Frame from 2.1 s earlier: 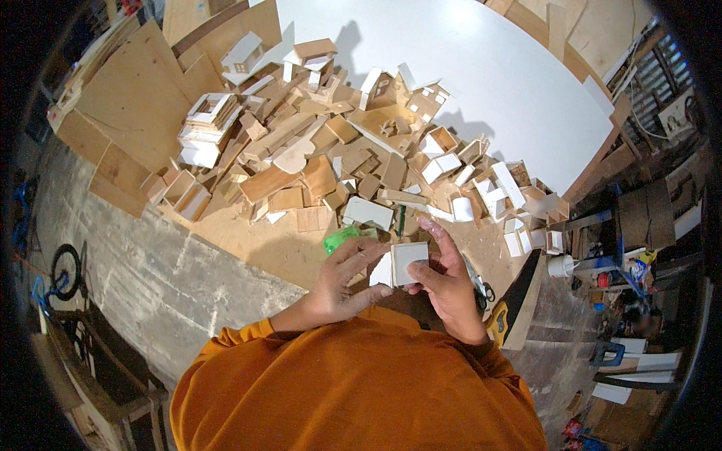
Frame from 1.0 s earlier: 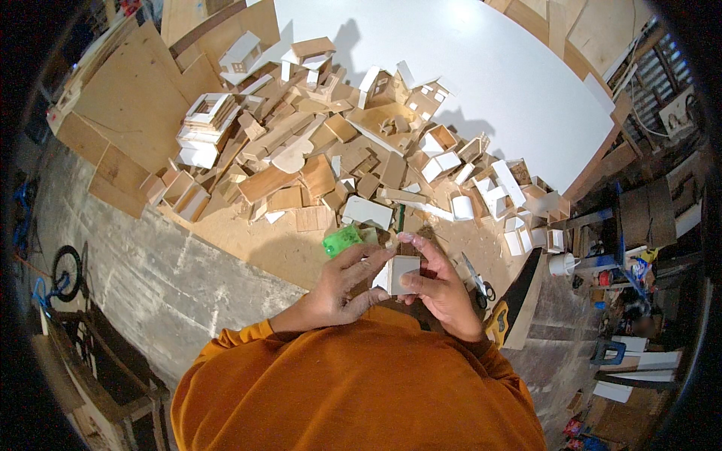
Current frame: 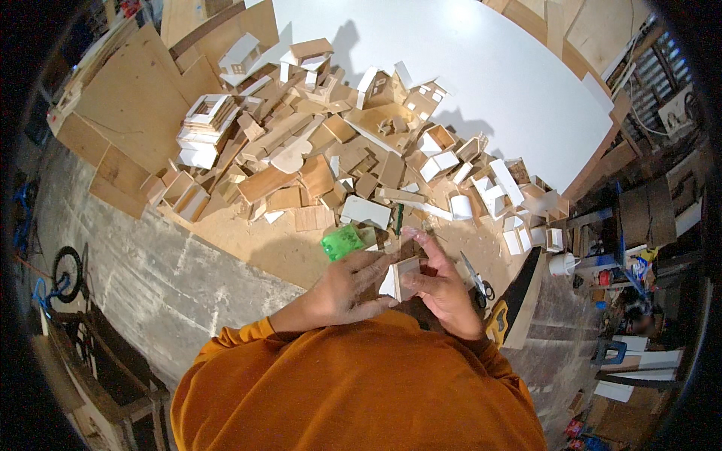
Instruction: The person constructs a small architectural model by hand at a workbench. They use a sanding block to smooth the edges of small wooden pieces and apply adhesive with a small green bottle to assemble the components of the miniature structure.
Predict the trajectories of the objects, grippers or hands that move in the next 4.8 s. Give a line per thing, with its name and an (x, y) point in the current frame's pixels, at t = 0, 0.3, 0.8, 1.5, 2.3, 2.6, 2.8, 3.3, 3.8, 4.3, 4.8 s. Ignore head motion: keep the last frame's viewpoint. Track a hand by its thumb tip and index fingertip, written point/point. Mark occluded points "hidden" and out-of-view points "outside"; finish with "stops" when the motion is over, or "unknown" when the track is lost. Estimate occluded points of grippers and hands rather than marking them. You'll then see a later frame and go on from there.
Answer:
square wooden panel with white face: (407, 277) (406, 278) (406, 270) (409, 255) (406, 263) (406, 266) (395, 272) (397, 270) (402, 272) (409, 271) (424, 269)
small wooden panel with white face: (388, 283) (389, 283) (392, 277) (392, 261) (393, 273) (393, 275) (386, 290) (378, 288) (381, 288) (388, 291) (381, 286)
left hand: (387, 305)/(391, 254) (388, 307)/(390, 256) (394, 299)/(387, 252) (399, 280)/(393, 241) (398, 289)/(392, 245) (394, 288)/(389, 251) (391, 282)/(392, 268) (370, 265)/(386, 278) (376, 259)/(394, 277) (380, 263)/(396, 284) (375, 262)/(387, 275)
right hand: (404, 277)/(406, 231) (404, 278)/(406, 237) (404, 271)/(406, 241) (409, 258)/(423, 222) (406, 262)/(412, 240) (402, 266)/(410, 245) (399, 271)/(407, 250) (399, 276)/(399, 237) (404, 274)/(411, 226) (410, 275)/(416, 227) (429, 268)/(431, 231)

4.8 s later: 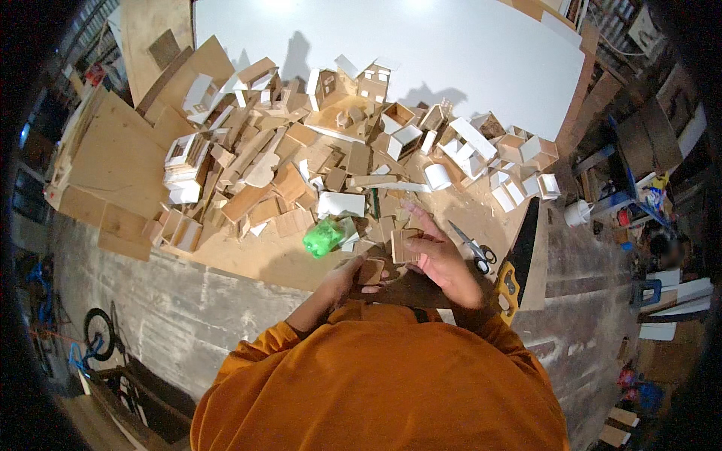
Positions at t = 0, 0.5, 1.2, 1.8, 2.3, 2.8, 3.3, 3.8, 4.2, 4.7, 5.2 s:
square wooden panel with white face: (405, 246) (408, 250) (395, 271) (389, 263) stops
small green glue bottle: (325, 236) (325, 236) (325, 236) (325, 236) (325, 236) (330, 229) (472, 301) (491, 311) (496, 316) (496, 333) (493, 328)
thin glue applicator stick: hidden hidden hidden hidden hidden hidden (473, 292) (515, 321) (530, 334) (519, 334) (482, 323)
left hand: (361, 250)/(379, 261) (363, 240)/(389, 254) (365, 264)/(366, 264) (367, 250)/(362, 240) (349, 241)/(340, 223) (340, 238)/(322, 210) (468, 296)/(473, 275) (485, 314)/(488, 284) (491, 321)/(489, 286) (498, 323)/(495, 301) (493, 314)/(484, 306)
right hand: (409, 243)/(407, 206) (413, 250)/(416, 219) (398, 272)/(400, 231) (463, 274)/(479, 237) (475, 285)/(493, 250) (493, 297)/(514, 264) (512, 303)/(529, 269) (529, 321)/(535, 313) (541, 335)/(549, 329) (520, 335)/(530, 325) (509, 364)/(506, 342)

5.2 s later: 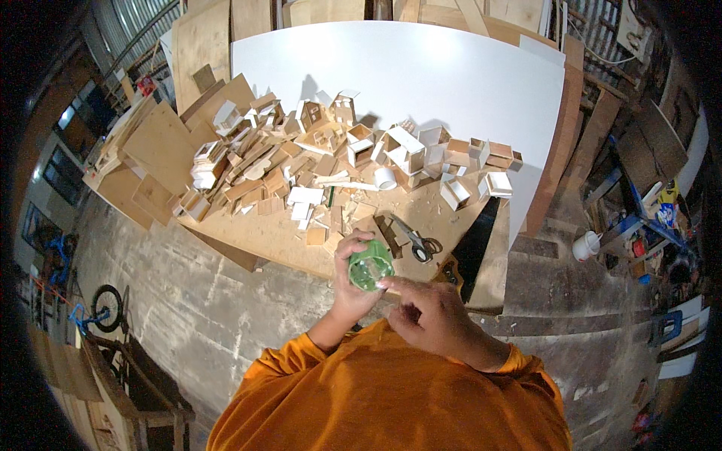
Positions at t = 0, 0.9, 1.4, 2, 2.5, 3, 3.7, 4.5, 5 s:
small green glue bottle: (370, 266) (390, 270) (394, 309) (404, 284) (393, 288) (311, 258) (339, 229) (506, 275) (498, 271)
left hand: (394, 273)/(365, 246) (392, 273)/(381, 251) (389, 327)/(396, 305) (403, 303)/(409, 271) (400, 312)/(401, 270) (318, 281)/(319, 244) (320, 233)/(340, 217) (377, 243)/(381, 223) (323, 225)/(326, 215)
right hand: (392, 314)/(385, 284) (402, 298)/(398, 282) (405, 323)/(413, 313) (406, 307)/(420, 291) (395, 307)/(401, 266) (313, 279)/(312, 250) (322, 252)/(369, 210) (492, 272)/(536, 274) (486, 280)/(532, 276)

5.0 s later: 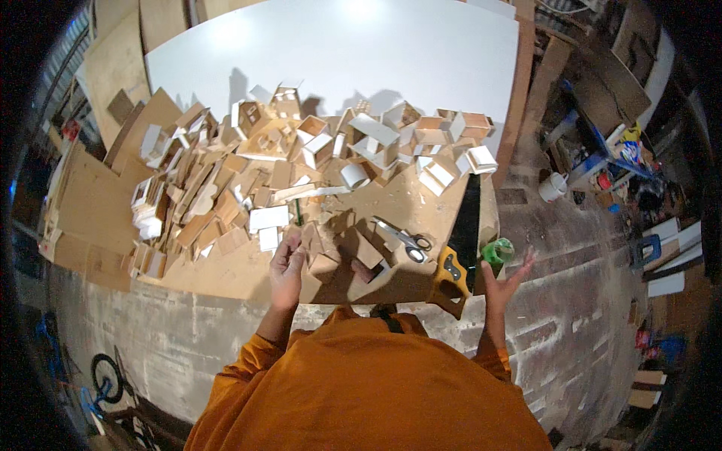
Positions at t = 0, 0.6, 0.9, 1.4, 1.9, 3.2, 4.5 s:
square wooden panel with white face: (323, 266) (323, 266) (323, 266) (301, 262) (255, 252) (239, 248) (238, 244)
sanding block: (365, 259) (365, 259) (365, 259) (365, 259) (365, 259) (351, 250) (216, 227)
left hand: (300, 250)/(299, 236) (242, 292)/(239, 280) (246, 307)/(243, 290) (267, 279)/(266, 266) (253, 255)/(267, 258) (251, 255)/(258, 255) (248, 255)/(255, 239)
right hand: (485, 263)/(532, 252) (331, 279)/(337, 231) (324, 280)/(331, 231) (313, 275)/(288, 232) (258, 271)/(254, 209) (355, 269)/(370, 229) (234, 220)/(246, 177)

